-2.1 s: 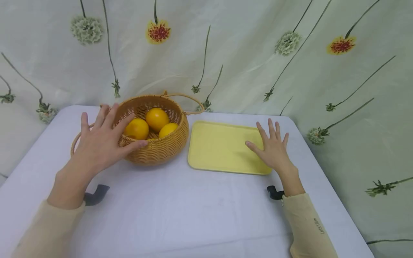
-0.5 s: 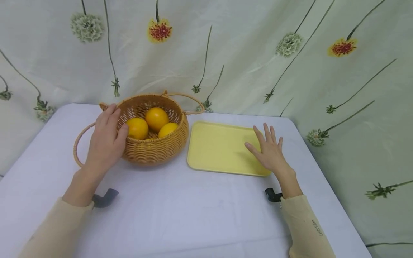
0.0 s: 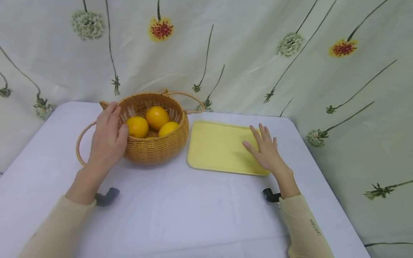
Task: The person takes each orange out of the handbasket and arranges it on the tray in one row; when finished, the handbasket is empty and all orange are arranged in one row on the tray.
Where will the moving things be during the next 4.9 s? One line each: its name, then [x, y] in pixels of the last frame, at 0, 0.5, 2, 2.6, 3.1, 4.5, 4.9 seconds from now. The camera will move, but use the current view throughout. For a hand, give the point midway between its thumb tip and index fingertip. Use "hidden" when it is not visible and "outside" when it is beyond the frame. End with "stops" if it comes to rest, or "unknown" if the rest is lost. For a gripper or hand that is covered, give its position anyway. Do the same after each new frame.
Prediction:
orange: [137, 128] [137, 128] [137, 128] [137, 128] [135, 125] [138, 124] [144, 116]
right hand: [239, 135] [230, 126] [152, 103] [127, 113] [122, 121] [128, 125] [136, 112]

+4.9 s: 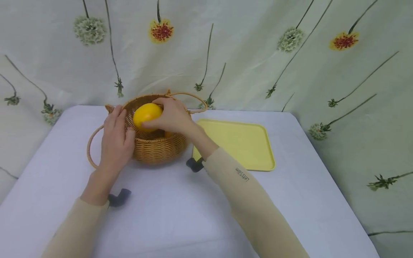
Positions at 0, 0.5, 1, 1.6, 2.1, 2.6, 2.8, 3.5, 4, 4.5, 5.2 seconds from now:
orange: [148, 118] [177, 110] [211, 109] [218, 120] [209, 128] [206, 127] [210, 127] [237, 141] stops
right hand: [140, 114] [171, 105] [206, 106] [211, 117] [203, 124] [200, 123] [201, 118] [189, 150] [189, 163] [187, 162] [187, 110]

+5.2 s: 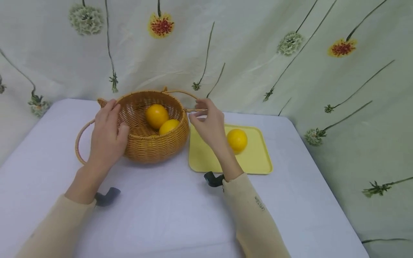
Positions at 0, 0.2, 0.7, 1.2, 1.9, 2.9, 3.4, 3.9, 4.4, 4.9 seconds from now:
orange: [157, 116] [157, 116] [157, 116] [154, 116] [146, 124] [146, 102] [209, 98] [209, 117] [202, 128] [199, 128]
right hand: [184, 108] [170, 100] [150, 103] [139, 113] [135, 123] [137, 100] [198, 95] [201, 114] [193, 126] [193, 125]

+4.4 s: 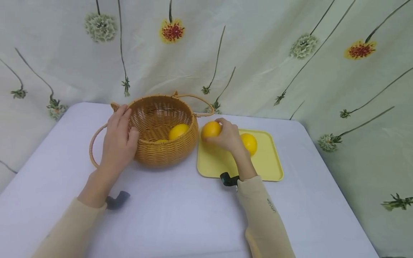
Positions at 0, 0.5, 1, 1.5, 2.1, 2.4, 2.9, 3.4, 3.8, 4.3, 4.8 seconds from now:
orange: [161, 142] [161, 142] [161, 142] [161, 142] [161, 142] [161, 142] [160, 142] [158, 142] [156, 142] [152, 129] [172, 113]
right hand: [202, 129] [202, 129] [203, 117] [192, 111] [161, 121] [155, 130] [145, 139] [148, 144] [147, 143] [141, 128] [159, 109]

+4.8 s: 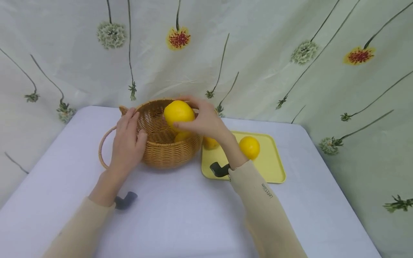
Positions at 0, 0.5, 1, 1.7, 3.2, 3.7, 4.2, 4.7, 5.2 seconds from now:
orange: [179, 115] [219, 114] [233, 125] [235, 132] [232, 138] stops
right hand: [166, 112] [208, 108] [224, 120] [224, 127] [224, 127] [208, 117] [180, 114] [166, 121] [167, 134]

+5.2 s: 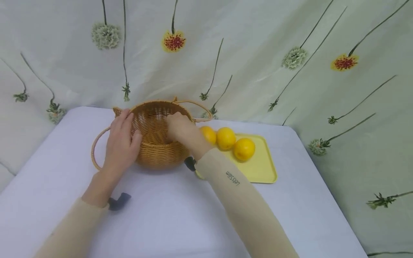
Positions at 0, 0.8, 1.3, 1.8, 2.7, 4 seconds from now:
orange: [173, 139] [165, 141] [160, 130] [157, 121] [208, 127] [269, 142]
right hand: [162, 135] [158, 140] [153, 127] [151, 116] [203, 121] [261, 137]

